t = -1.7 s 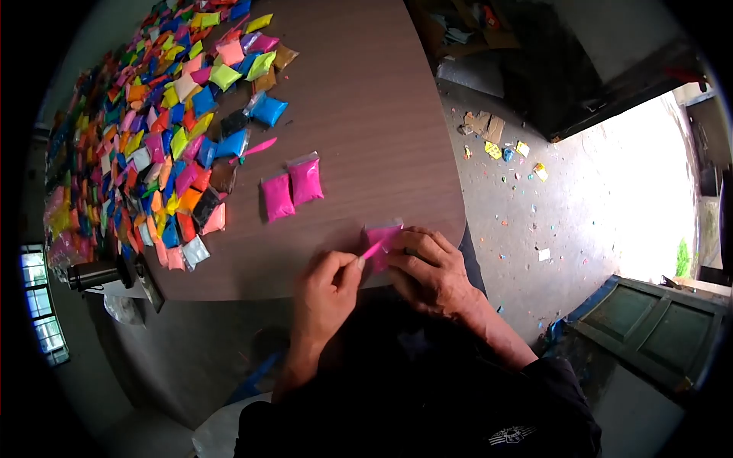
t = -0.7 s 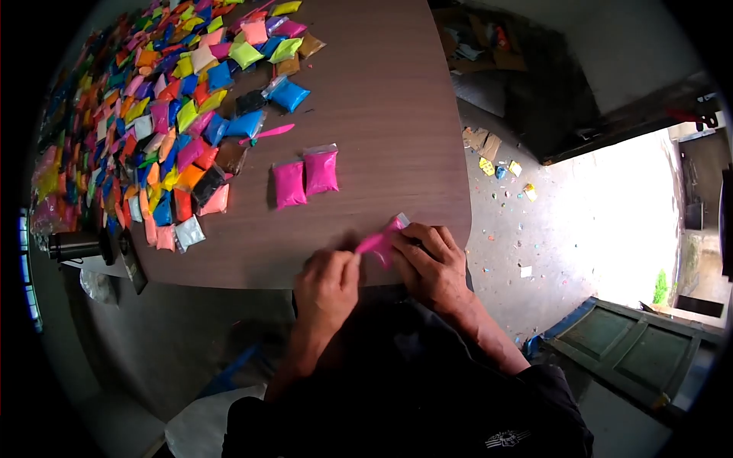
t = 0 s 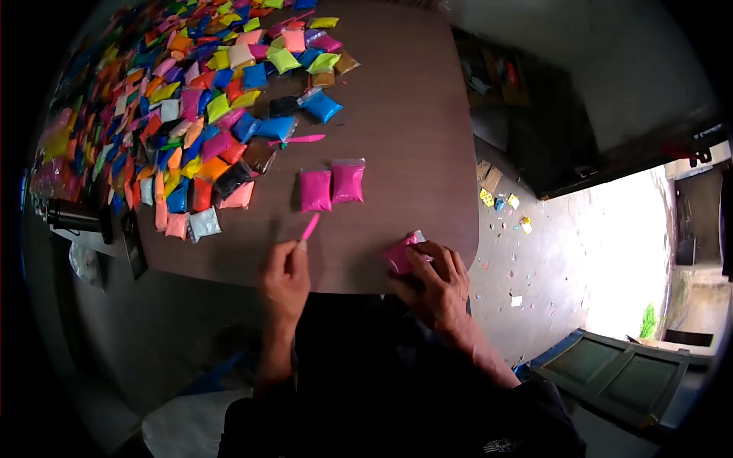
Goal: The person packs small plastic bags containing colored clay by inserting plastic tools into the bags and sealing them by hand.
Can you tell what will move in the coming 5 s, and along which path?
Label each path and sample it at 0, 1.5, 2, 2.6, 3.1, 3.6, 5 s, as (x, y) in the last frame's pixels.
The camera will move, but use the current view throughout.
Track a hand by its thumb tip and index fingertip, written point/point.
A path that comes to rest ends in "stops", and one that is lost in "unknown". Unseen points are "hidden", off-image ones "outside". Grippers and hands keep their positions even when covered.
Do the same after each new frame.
pink plastic clay tool: (307, 232) (290, 218) (289, 218) (300, 222) (310, 225) hidden (469, 260)
small bag of pink clay: (403, 253) (379, 184) stops
small bag of pink clay: (326, 44) (326, 44) (326, 44) (344, 30) (457, 193) (495, 247) (478, 262)
left hand: (304, 245)/(298, 246) (285, 233)/(277, 233) (283, 228)/(279, 230) (284, 230)/(277, 230) (304, 239)/(299, 235) (498, 256)/(499, 255) (462, 266)/(467, 259)
right hand: (401, 276)/(410, 252) (385, 189)/(379, 165) (352, 49)/(360, 46) (341, 35)/(358, 29) (451, 210)/(461, 193) (492, 262)/(497, 245) (487, 268)/(482, 254)

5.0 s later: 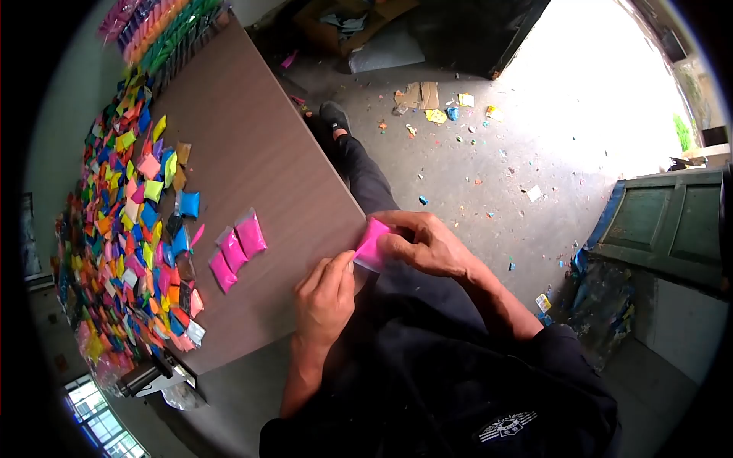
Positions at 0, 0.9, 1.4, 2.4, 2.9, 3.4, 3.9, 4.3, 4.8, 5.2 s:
pink plastic clay tool: (354, 254) (353, 243) (359, 238) (357, 234) (356, 244) (357, 244) (361, 235) (359, 242) (360, 234) (361, 235)
left hand: (350, 264)/(349, 256) (346, 250)/(343, 246) (353, 246)/(351, 242) (352, 244)/(350, 240) (348, 250)/(349, 244) (349, 252)/(350, 246) (354, 245)/(354, 238) (353, 250)/(353, 244) (353, 242)/(352, 235) (354, 243)/(354, 236)
right hand: (385, 246)/(378, 230) (374, 239)/(375, 224) stops

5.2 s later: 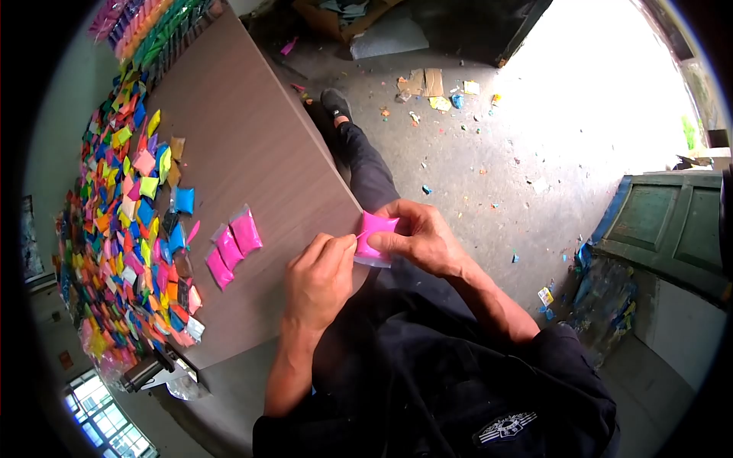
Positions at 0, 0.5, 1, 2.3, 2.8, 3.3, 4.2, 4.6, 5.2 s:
pink plastic clay tool: (359, 235) (359, 231) (359, 227) (320, 162) (298, 172) (353, 221) (358, 220) (372, 243) (347, 250)
left hand: (351, 242)/(351, 236) (349, 240)/(351, 235) (349, 236)/(352, 230) (317, 158)/(306, 162) (299, 170)/(291, 173) (350, 220)/(345, 222) (355, 221)/(349, 227) (366, 250)/(362, 249) (341, 256)/(337, 260)
right hand: (370, 240)/(373, 224) (370, 238)/(372, 224) (370, 237)/(374, 223) (369, 242)/(374, 227) (369, 244)/(373, 224) (373, 241)/(374, 223) (372, 237)/(373, 223) (389, 247)/(378, 229) (386, 247)/(389, 232)

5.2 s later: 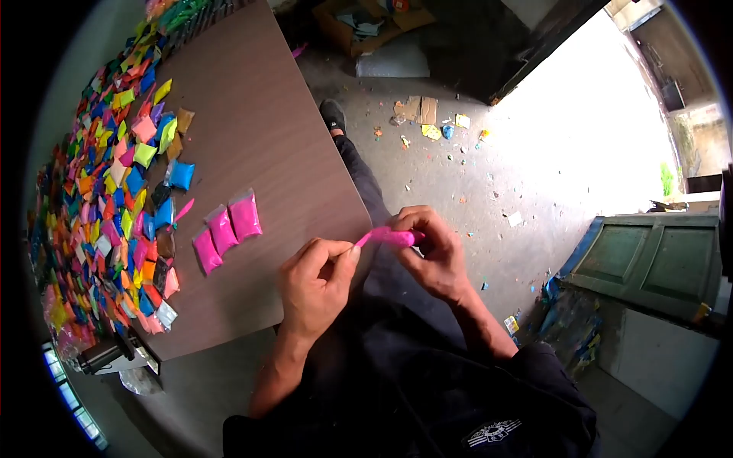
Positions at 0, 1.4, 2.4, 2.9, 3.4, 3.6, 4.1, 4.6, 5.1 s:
pink plastic clay tool: (360, 243) (373, 252) (398, 238) (376, 213) (385, 222) (367, 212) (357, 221) (326, 247) (341, 260)
small bag of pink clay: (396, 237) (378, 241) (400, 237) (412, 240) (405, 235) (403, 235) (385, 246) (365, 253) (378, 258)
left hand: (353, 247)/(348, 251) (363, 256)/(362, 256) (389, 241)/(388, 241) (373, 218)/(368, 219) (381, 228)/(376, 228) (362, 217)/(356, 219) (351, 223)/(346, 228) (320, 253)/(318, 252) (335, 266)/(334, 265)
right hand: (391, 246)/(397, 231) (389, 260)/(389, 252) (410, 251)/(416, 244) (420, 251)/(427, 250) (414, 250)/(423, 244) (412, 253)/(420, 249) (401, 271)/(401, 266) (386, 274)/(384, 266) (379, 269)/(384, 244)

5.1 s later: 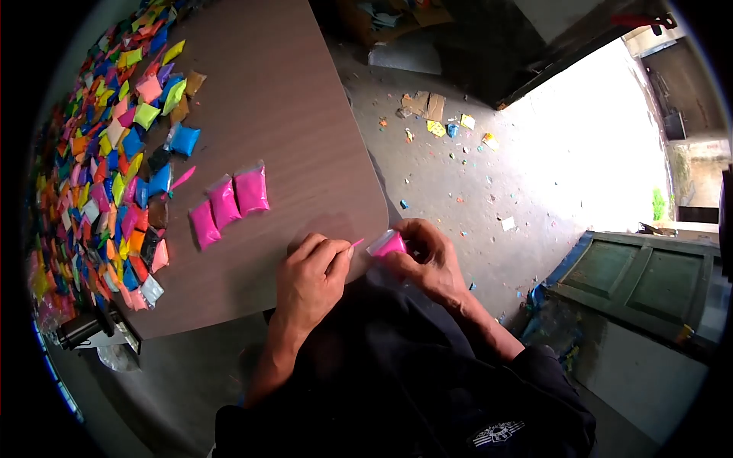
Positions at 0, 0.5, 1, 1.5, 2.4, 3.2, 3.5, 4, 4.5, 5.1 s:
pink plastic clay tool: (354, 244) (366, 247) (368, 248) (370, 251) (367, 254) (365, 241) (361, 237) (365, 239) (373, 237) (380, 227)
small bag of pink clay: (388, 246) (390, 243) (392, 246) (390, 247) hidden (400, 240) (392, 230) (385, 233) (389, 237) (396, 237)
left hand: (347, 250)/(346, 249) (361, 253)/(361, 248) (358, 254)/(361, 250) (360, 255)/(363, 247) (363, 255)/(360, 254) (367, 241)/(368, 236) (362, 236)/(361, 232) (357, 242)/(357, 241) (363, 246)/(359, 251) (372, 234)/(370, 237)
right hand: (389, 257)/(395, 232) (390, 240)/(391, 240) stops

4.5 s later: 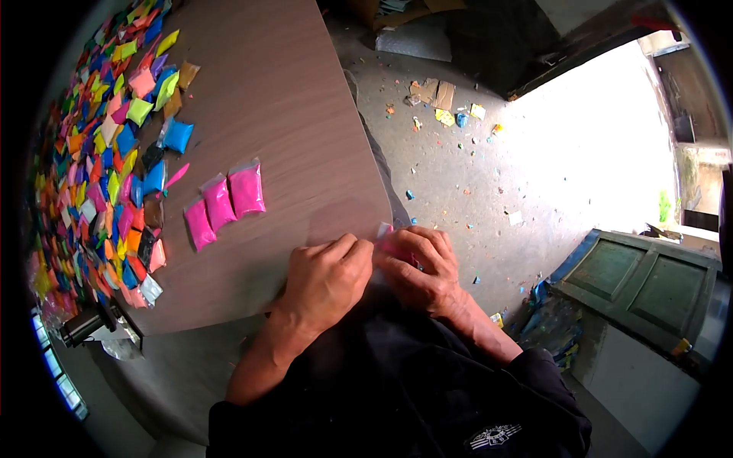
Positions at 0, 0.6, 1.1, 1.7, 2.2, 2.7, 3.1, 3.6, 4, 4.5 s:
left hand: (365, 253)/(360, 259) (375, 241)/(372, 244) (369, 253)/(370, 251) (369, 244)/(370, 243) (372, 249)/(370, 245) (366, 256)/(370, 244) (364, 254)/(368, 243) (361, 255)/(366, 247) (356, 253)/(362, 241) (361, 252)/(367, 239)

